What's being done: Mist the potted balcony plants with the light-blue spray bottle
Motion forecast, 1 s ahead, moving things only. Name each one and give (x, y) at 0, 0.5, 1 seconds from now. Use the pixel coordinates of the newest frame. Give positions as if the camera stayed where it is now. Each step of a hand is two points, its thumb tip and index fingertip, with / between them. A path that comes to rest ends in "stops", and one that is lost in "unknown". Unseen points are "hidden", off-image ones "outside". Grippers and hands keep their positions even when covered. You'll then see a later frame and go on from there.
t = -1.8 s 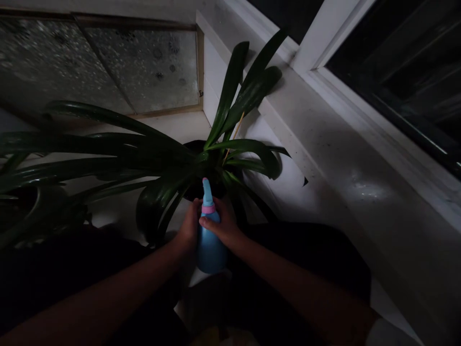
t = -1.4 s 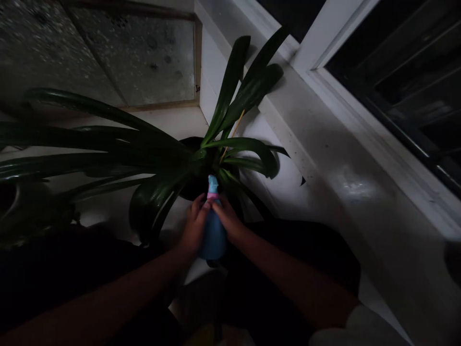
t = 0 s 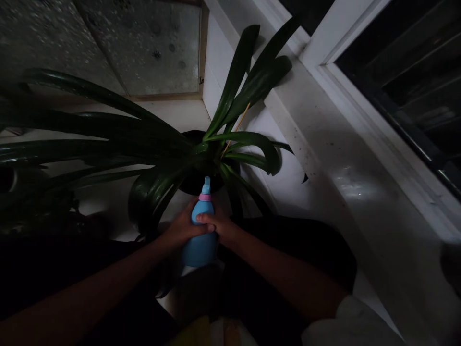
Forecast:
left hand: (213, 224)/(208, 202) (203, 216)/(208, 202) (208, 214)/(204, 198)

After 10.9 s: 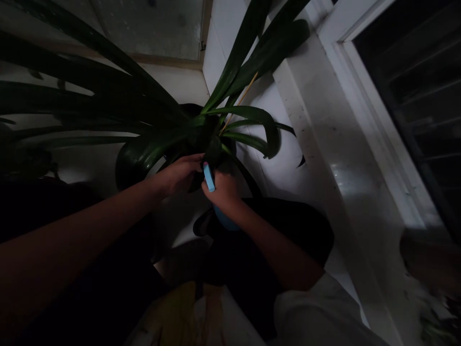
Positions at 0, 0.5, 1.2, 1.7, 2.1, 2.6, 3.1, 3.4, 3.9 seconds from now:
light-blue spray bottle: (223, 204) (229, 202) (230, 198) (210, 232) (218, 202) (208, 179) (194, 175) (206, 193) (209, 195)
left hand: (206, 172)/(217, 160) (210, 173)/(219, 164) (204, 177)/(214, 163) (201, 158)/(208, 162) (213, 157)/(221, 170) (210, 170)/(208, 164) (200, 175)/(199, 162) (207, 172)/(216, 180) (209, 172)/(209, 180)
right hand: (204, 181)/(208, 179) (212, 174)/(217, 176) (205, 185)/(212, 182) (180, 235)/(186, 225) (198, 184)/(203, 176) (215, 155)/(204, 140) (203, 176)/(203, 138) (206, 194)/(199, 148) (201, 174)/(205, 159)

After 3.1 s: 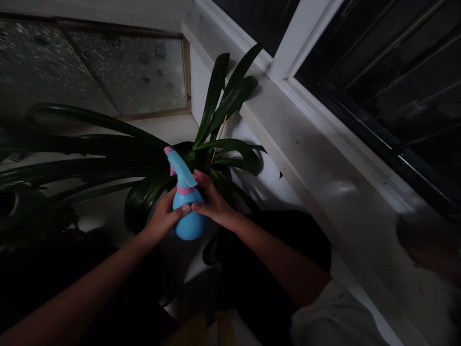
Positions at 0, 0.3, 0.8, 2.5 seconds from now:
light-blue spray bottle: (188, 205) (198, 219) (204, 220) (210, 219)
left hand: (192, 204)/(193, 192) (196, 201)/(208, 205) (201, 200)/(205, 207) (211, 198)/(216, 209)
right hand: (191, 205)/(192, 173) (194, 220)/(188, 183) (192, 203)/(196, 190) (201, 192)/(205, 187)

